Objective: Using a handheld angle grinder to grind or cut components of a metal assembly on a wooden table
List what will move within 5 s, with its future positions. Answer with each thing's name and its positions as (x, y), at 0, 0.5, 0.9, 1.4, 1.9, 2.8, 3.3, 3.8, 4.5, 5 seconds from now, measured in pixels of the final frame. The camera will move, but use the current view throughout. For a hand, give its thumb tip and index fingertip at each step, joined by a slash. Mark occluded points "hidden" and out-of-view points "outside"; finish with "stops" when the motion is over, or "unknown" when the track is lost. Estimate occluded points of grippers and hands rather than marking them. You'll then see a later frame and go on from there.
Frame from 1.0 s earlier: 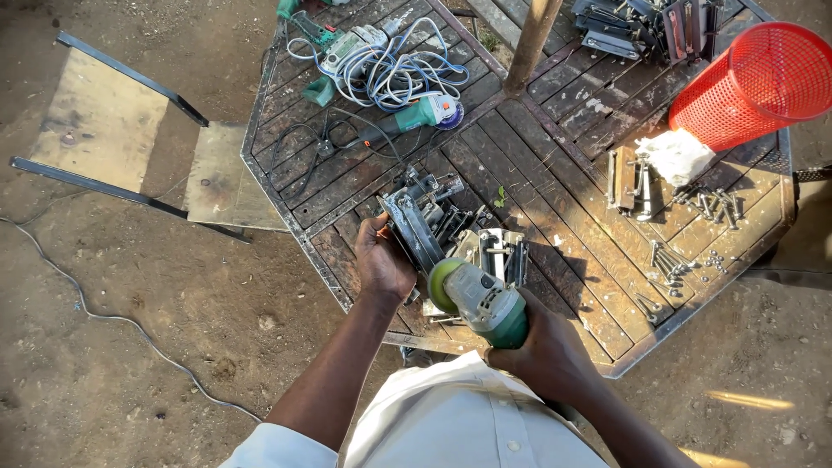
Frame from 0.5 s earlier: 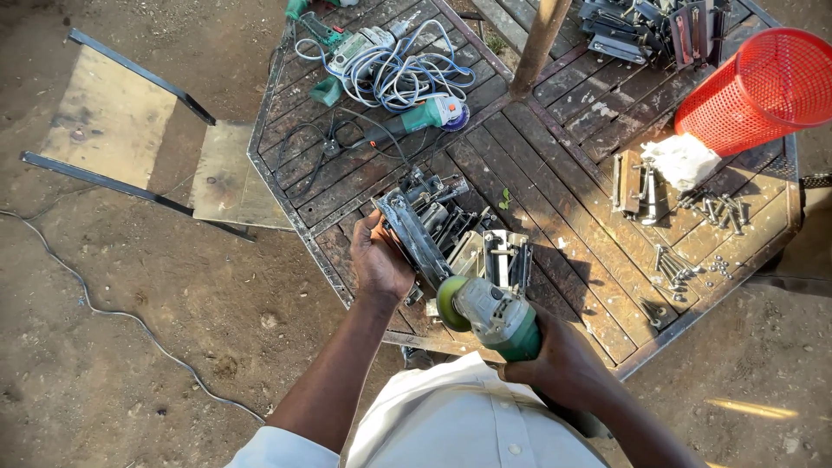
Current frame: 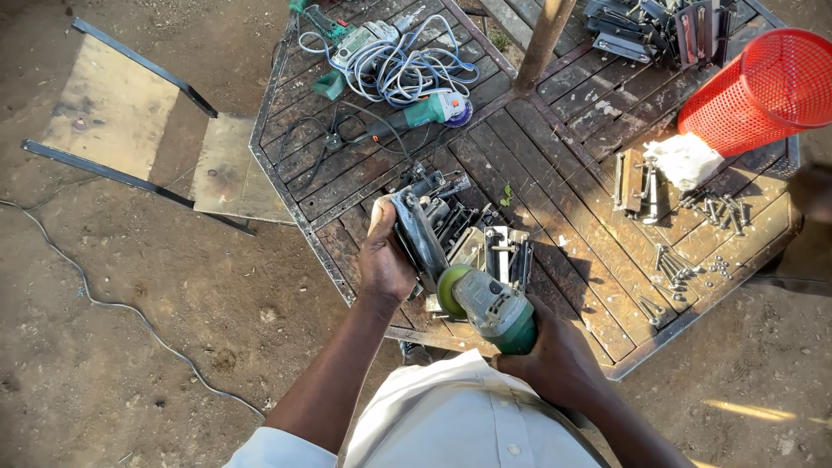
green and silver angle grinder with yellow-green disc: (494, 311) (486, 310) (494, 312) (490, 316) (494, 317) (502, 315) (494, 314) (493, 311) (504, 303) (519, 292)
dark metal bracket assembly with bolts: (417, 239) (414, 244) (413, 248) (410, 245) (406, 240) (416, 235) (421, 245) (421, 246) (427, 247) (435, 254)
left hand: (389, 208)/(414, 197) (395, 219)/(408, 208) (387, 214)/(411, 187) (384, 214)/(406, 190) (370, 207)/(399, 201) (408, 213)/(407, 215) (424, 228)/(392, 243) (420, 228)/(411, 243) (416, 225)/(420, 222) (422, 225)/(403, 230)
right hand: (496, 363)/(509, 317) (490, 365)/(500, 310) (496, 365)/(497, 318) (498, 369)/(499, 320) (499, 366)/(508, 313) (507, 363)/(523, 300) (500, 357)/(523, 321) (497, 356)/(520, 316) (509, 345)/(532, 304) (522, 336)/(547, 292)

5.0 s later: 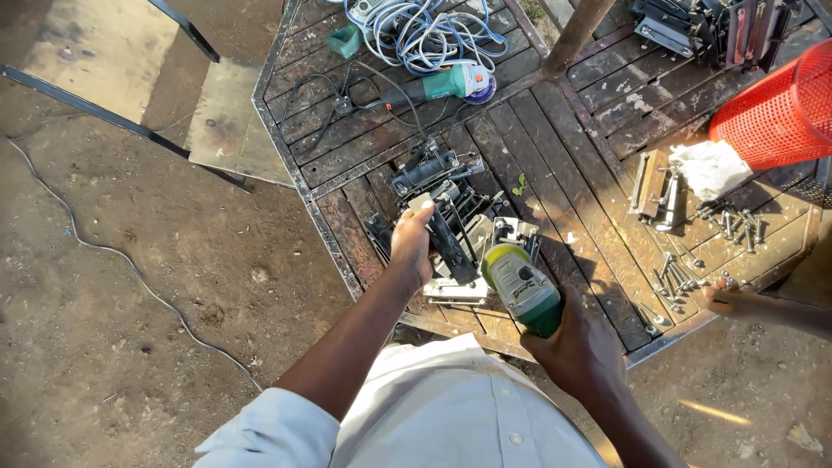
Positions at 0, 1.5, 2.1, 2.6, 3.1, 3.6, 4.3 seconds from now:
green and silver angle grinder with yellow-green disc: (526, 292) (553, 294) (528, 317) (516, 320) (544, 310) (542, 284) (545, 290)
dark metal bracket assembly with bolts: (443, 242) (421, 242) (414, 224) (428, 223) (431, 249) (438, 301) (454, 286)
left hand: (433, 211)/(411, 213) (399, 199)/(430, 212) (372, 179)/(417, 192) (388, 178)/(428, 193) (415, 212)/(451, 214) (455, 270)/(468, 274) (476, 291)/(467, 294)
right hand: (525, 339)/(556, 295) (536, 345)/(563, 305) (516, 368)/(525, 339) (510, 373)/(511, 325) (533, 368)/(552, 318) (524, 337)/(557, 289) (528, 341)/(562, 290)

